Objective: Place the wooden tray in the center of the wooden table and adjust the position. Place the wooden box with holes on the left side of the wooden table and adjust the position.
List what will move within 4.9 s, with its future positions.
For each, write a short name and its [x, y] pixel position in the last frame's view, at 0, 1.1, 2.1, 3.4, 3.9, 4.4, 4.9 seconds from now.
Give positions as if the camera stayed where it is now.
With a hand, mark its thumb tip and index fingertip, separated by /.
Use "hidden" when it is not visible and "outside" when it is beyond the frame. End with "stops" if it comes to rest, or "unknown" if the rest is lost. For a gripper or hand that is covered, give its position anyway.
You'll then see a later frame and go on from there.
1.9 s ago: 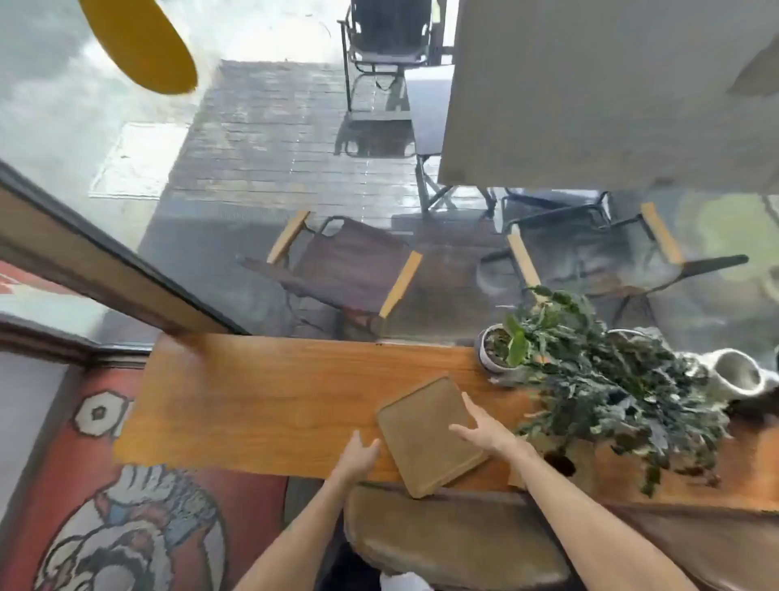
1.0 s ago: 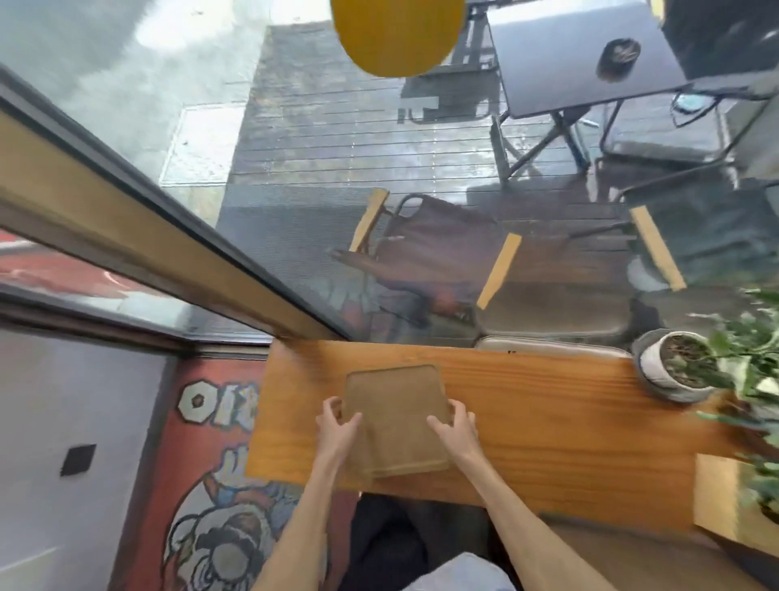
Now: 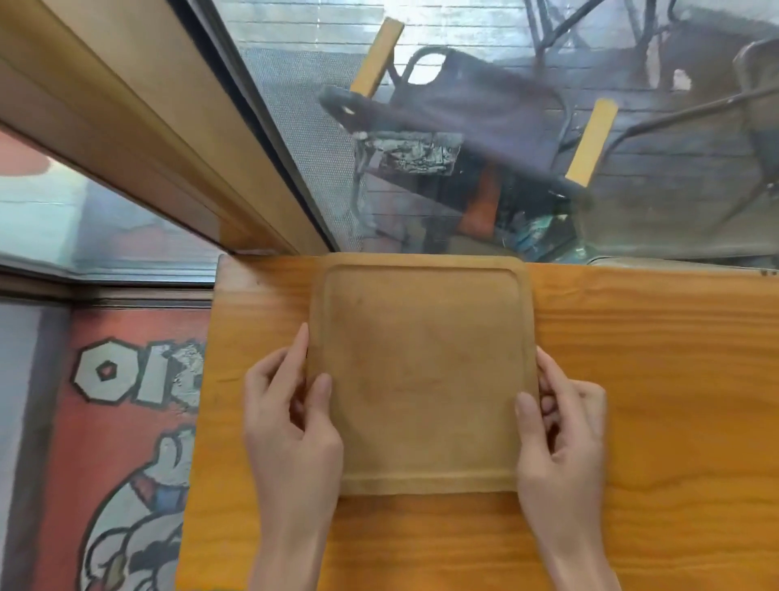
square wooden tray: [422, 373] [435, 375] [448, 377] stops
wooden box with oval hole: outside outside outside outside outside outside [680, 445]
left hand: [323, 377]/[308, 324] [402, 479]/[385, 377] [402, 476]/[375, 377] [728, 447]/[645, 441] outside outside outside
right hand: [520, 395]/[536, 349] [466, 473]/[510, 371] [481, 485]/[510, 384] outside outside outside outside

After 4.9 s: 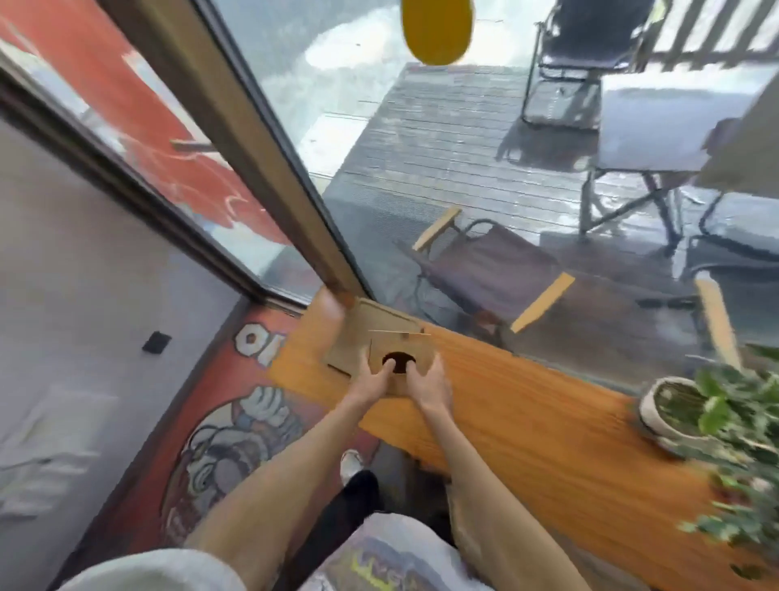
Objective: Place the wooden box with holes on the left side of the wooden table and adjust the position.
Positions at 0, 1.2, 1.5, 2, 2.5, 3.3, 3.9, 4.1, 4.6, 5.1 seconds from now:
square wooden tray: [360, 336] [360, 336] [370, 348] [373, 349] [371, 346] [372, 343] [371, 344] [371, 344] [371, 345] [347, 327]
wooden box with oval hole: [399, 362] [318, 305] [317, 305] [317, 304] [315, 301] [318, 299] [318, 299] [318, 300] [320, 302] [311, 294]
left hand: [395, 358]/[366, 345] [307, 295]/[308, 291] [303, 284]/[310, 291] [301, 282]/[314, 293] [299, 277]/[313, 290] [301, 277]/[313, 289] [303, 277]/[313, 288] [302, 278]/[311, 286] [306, 283]/[310, 290] [301, 297]/[304, 280]
right hand: [412, 362]/[436, 352] [339, 293]/[334, 300] [393, 335]/[407, 339] [400, 346]/[406, 345] [399, 346]/[404, 343] [398, 344]/[407, 340] [398, 349]/[406, 342] [398, 350]/[406, 342] [399, 350]/[407, 344] [316, 317]/[328, 290]

